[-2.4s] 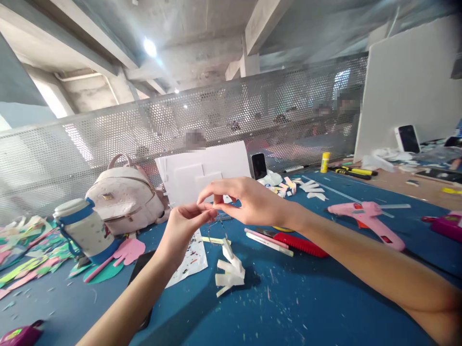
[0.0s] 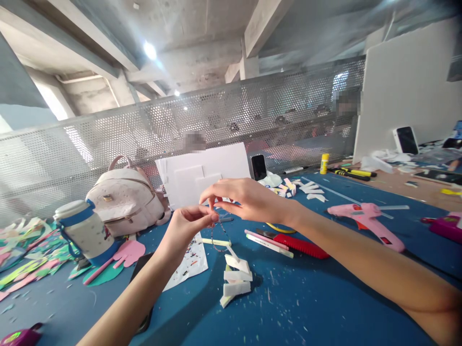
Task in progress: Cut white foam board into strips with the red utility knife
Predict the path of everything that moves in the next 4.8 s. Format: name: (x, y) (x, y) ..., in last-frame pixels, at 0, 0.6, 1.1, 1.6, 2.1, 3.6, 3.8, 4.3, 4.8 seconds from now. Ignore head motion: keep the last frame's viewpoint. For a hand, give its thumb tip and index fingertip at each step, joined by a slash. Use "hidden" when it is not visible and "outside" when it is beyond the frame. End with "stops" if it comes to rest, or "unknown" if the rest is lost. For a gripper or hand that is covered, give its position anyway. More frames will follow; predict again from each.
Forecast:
white foam strips threaded on a clear string: (237, 276) (238, 276) (235, 274) (235, 274) (234, 279) (230, 268) (231, 266) (224, 251) (224, 245)
left hand: (220, 216)/(217, 218) (222, 219)/(219, 221) (221, 219)/(214, 214) (218, 215)/(214, 216) (217, 225)/(209, 226) (214, 206)/(212, 212) (214, 205)/(212, 210) (208, 201)/(206, 203) (208, 202)/(205, 206)
right hand: (217, 205)/(203, 205) (216, 213)/(203, 211) (218, 208)/(205, 201) (213, 208)/(205, 199) (216, 223)/(203, 208) (214, 204)/(202, 197) (214, 206)/(202, 198) (212, 201)/(204, 191) (212, 202)/(205, 199)

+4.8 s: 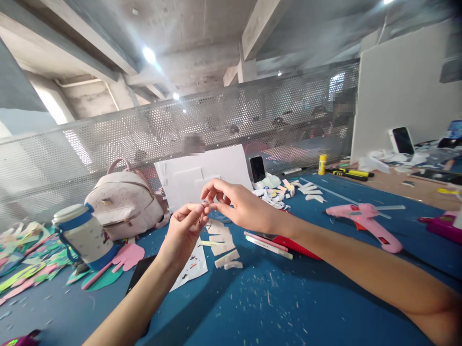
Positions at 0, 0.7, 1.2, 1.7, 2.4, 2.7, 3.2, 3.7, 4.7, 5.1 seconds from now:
white foam strips threaded on a clear string: (223, 247) (239, 275) (239, 273) (239, 273) (234, 268) (233, 269) (243, 289) (246, 290) (248, 291) (249, 293)
left hand: (207, 205)/(203, 209) (213, 217)/(214, 220) (211, 218)/(215, 221) (210, 219)/(215, 223) (205, 211)/(210, 212) (206, 208)/(207, 211) (234, 263)/(234, 270) (240, 273)/(239, 282) stops
right hand: (210, 205)/(203, 201) (213, 207)/(209, 207) (216, 211)/(210, 212) (213, 217)/(209, 211) (205, 210)/(202, 206) (206, 212)/(205, 208) (235, 268)/(235, 269) (240, 272)/(241, 275) (239, 273)/(239, 278) (240, 280)/(240, 279)

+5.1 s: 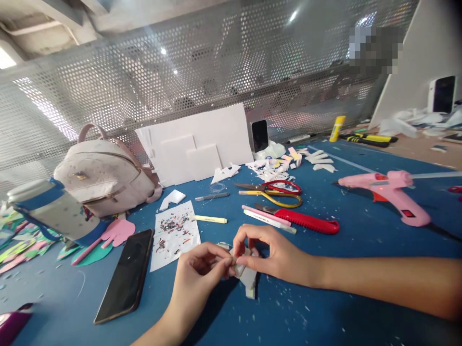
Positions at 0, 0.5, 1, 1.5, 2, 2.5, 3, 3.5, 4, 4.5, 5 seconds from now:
white foam strips threaded on a clear string: (247, 274) (248, 274) (249, 274) (250, 276) (250, 276) (250, 277) (251, 277) (250, 277) (251, 277) (253, 280) (254, 280)
left hand: (234, 254)/(233, 262) (234, 261)/(238, 268) (233, 261)/(236, 268) (232, 260)/(235, 267) (234, 261)/(237, 270) (233, 262)/(237, 271) (234, 263)/(237, 272) stops
right hand: (237, 260)/(237, 258) (238, 264)/(239, 261) (239, 264)/(239, 262) (239, 259)/(239, 263) (240, 264)/(240, 265) (238, 269)/(240, 266) (238, 263)/(243, 263) (237, 266)/(242, 268) (237, 266)/(244, 263) (239, 266)/(247, 267) (240, 269)/(242, 266)

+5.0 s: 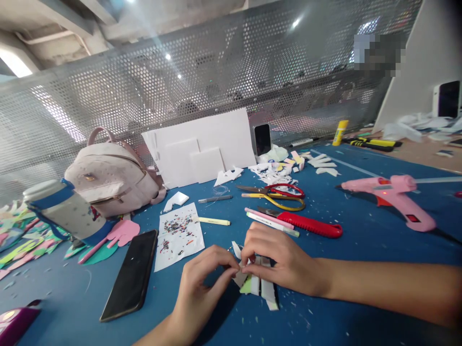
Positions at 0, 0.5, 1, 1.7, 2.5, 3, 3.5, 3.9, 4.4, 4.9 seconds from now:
right hand: (243, 270)/(245, 267) (244, 267)/(246, 269) (243, 265)/(245, 266) (244, 261)/(246, 265) (243, 262)/(245, 264) (243, 259)/(244, 261) (242, 260)/(245, 264) (240, 262)/(243, 264) (248, 261)/(244, 265) (245, 259)/(244, 264)

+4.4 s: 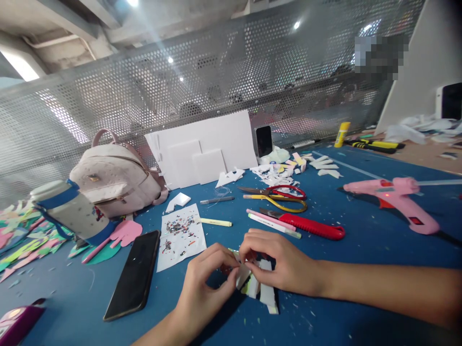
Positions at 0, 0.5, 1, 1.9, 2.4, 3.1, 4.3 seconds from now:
left hand: (235, 267)/(241, 276) (236, 265)/(240, 274) (236, 262)/(241, 270) (235, 266)/(242, 269) (234, 266)/(240, 267) (235, 264)/(241, 268) (230, 248)/(232, 251)
right hand: (249, 262)/(246, 266) (247, 260)/(246, 265) (244, 260)/(244, 265) (242, 257)/(245, 261) (243, 256)/(246, 259) (243, 255)/(244, 259) (239, 259)/(240, 260)

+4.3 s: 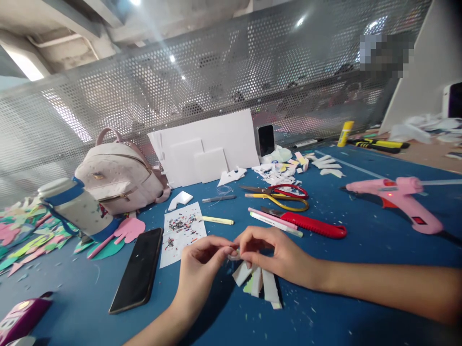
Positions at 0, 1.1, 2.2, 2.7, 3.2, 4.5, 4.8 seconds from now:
left hand: (233, 245)/(234, 248) (233, 244)/(234, 246) (227, 240)/(227, 246) (227, 239)/(226, 245) (241, 248)/(237, 257) stops
right hand: (241, 255)/(242, 257) (235, 273)/(237, 277) (236, 274)/(236, 275) (239, 261)/(241, 263) (242, 247)/(244, 251) (238, 260)/(244, 254) (236, 262)/(244, 254)

